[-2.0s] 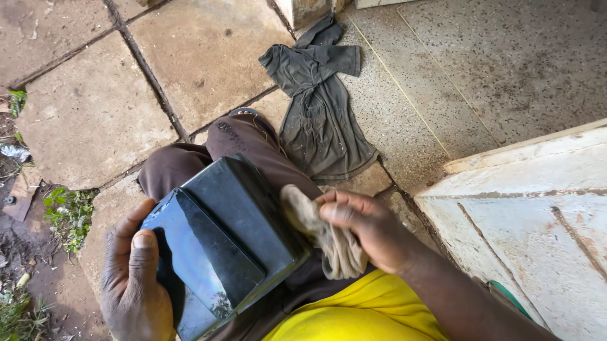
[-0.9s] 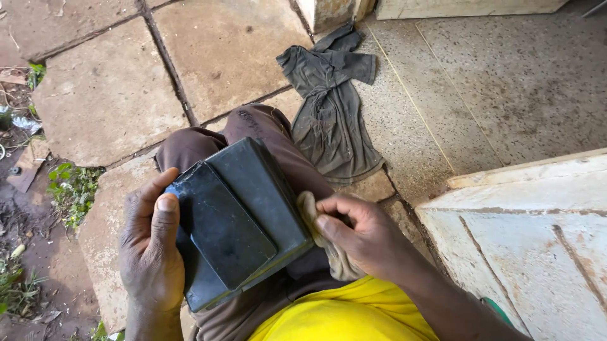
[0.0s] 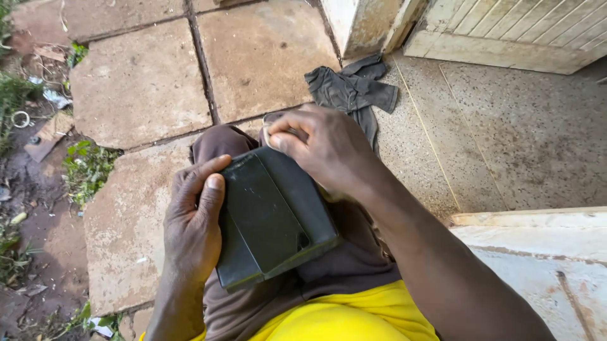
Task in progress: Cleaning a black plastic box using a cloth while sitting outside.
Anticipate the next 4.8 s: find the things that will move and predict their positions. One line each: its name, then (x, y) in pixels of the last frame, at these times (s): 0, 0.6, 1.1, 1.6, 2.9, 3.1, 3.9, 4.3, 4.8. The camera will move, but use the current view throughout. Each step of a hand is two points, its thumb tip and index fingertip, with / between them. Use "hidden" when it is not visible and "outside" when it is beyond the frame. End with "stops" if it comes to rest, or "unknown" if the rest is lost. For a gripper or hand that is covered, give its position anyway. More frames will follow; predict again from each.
black plastic box with a phone on top: (273, 216) (265, 213) (267, 221) (267, 218) (256, 217) (257, 220) (247, 225) (249, 226) (254, 229)
beige cleaning cloth: (271, 134) (307, 214) (302, 159) (382, 231) (359, 214) (354, 220) (304, 200) (298, 216) (300, 192)
left hand: (219, 180)/(226, 163) (219, 180)/(227, 163) (213, 184)/(220, 166) (214, 184)/(222, 165) (214, 177)/(221, 158) (210, 181)/(217, 162) (208, 189)/(215, 169) (209, 187)/(215, 167) (205, 190)/(212, 171)
right hand: (276, 144)/(277, 138) (319, 235)/(308, 220) (295, 133)/(282, 141) (387, 210)/(360, 209) (399, 217)/(374, 202) (360, 250)/(347, 232) (308, 241)/(306, 217) (287, 197)/(284, 180) (292, 150)/(287, 148)

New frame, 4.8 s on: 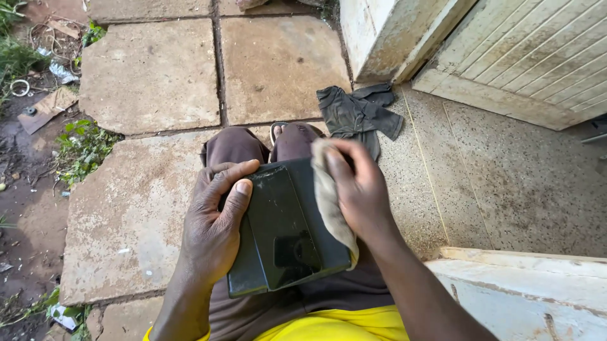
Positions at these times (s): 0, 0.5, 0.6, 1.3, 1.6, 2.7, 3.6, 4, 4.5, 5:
black plastic box with a phone on top: (286, 227) (292, 222) (295, 226) (292, 214) (296, 218) (302, 213) (305, 204) stops
beige cleaning cloth: (330, 199) (356, 232) (354, 223) (359, 238) (364, 222) (363, 239) (352, 220) (373, 227) (350, 186) (391, 247)
left hand: (247, 184)/(253, 167) (253, 184)/(260, 166) (254, 185)/(260, 168) (250, 182)/(254, 165) (249, 237)/(228, 208) (298, 235)/(281, 164) (304, 227)/(276, 155) (309, 221)/(281, 150) (309, 222)/(281, 151) (305, 226)/(279, 154)
right hand: (329, 158)/(322, 156) (357, 211)/(347, 185) (349, 186)/(339, 165) (355, 250)/(362, 208) (361, 191)/(350, 158) (353, 257)/(340, 251) (349, 193)/(342, 178) (362, 271)/(357, 267) (354, 153)/(349, 144) (415, 231)/(383, 215)

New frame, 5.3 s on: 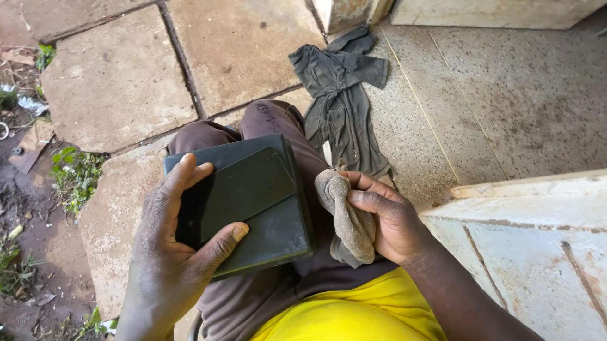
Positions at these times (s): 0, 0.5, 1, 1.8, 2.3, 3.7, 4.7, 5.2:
black plastic box with a phone on top: (241, 205) (222, 215) (217, 216) (214, 214) (220, 218) (213, 218) (228, 210) (231, 209)
beige cleaning cloth: (345, 216) (318, 223) (312, 222) (286, 263) (305, 263) (319, 277) (315, 201) (319, 207)
left hand: (245, 231)/(190, 160) (225, 247)/(180, 156) (215, 231)/(161, 161) (214, 220)/(142, 150) (216, 220)/(140, 152) (200, 225)/(141, 153) (186, 238)/(163, 156) (158, 243)/(166, 156)
right hand: (357, 195)/(336, 179) (310, 259)/(313, 215) (314, 256)/(309, 250) (190, 321)/(174, 299) (229, 311)/(213, 289) (351, 250)/(339, 234) (293, 143)/(284, 133) (303, 156)/(295, 139)

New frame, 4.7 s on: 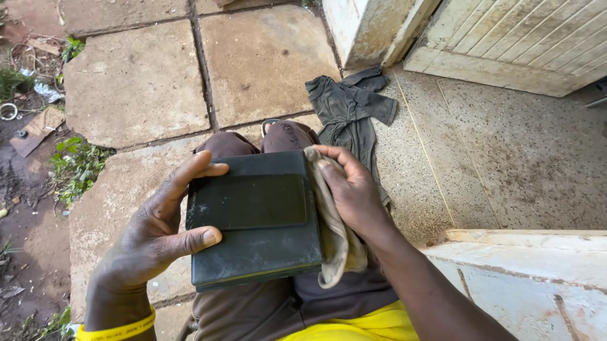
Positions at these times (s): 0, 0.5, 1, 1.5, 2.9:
black plastic box with a phone on top: (254, 218) (260, 217) (255, 220) (278, 283) (292, 291)
beige cleaning cloth: (334, 223) (339, 229) (331, 226) (360, 265) (342, 198)
left hand: (216, 238)/(208, 156) (194, 237)/(212, 157) (201, 232)/(214, 162) (222, 302)/(232, 215) outside/(208, 251)
right hand: (322, 164)/(313, 154) (331, 177)/(324, 161) (320, 161)/(311, 146) (349, 207)/(338, 187) (353, 199)/(334, 188)

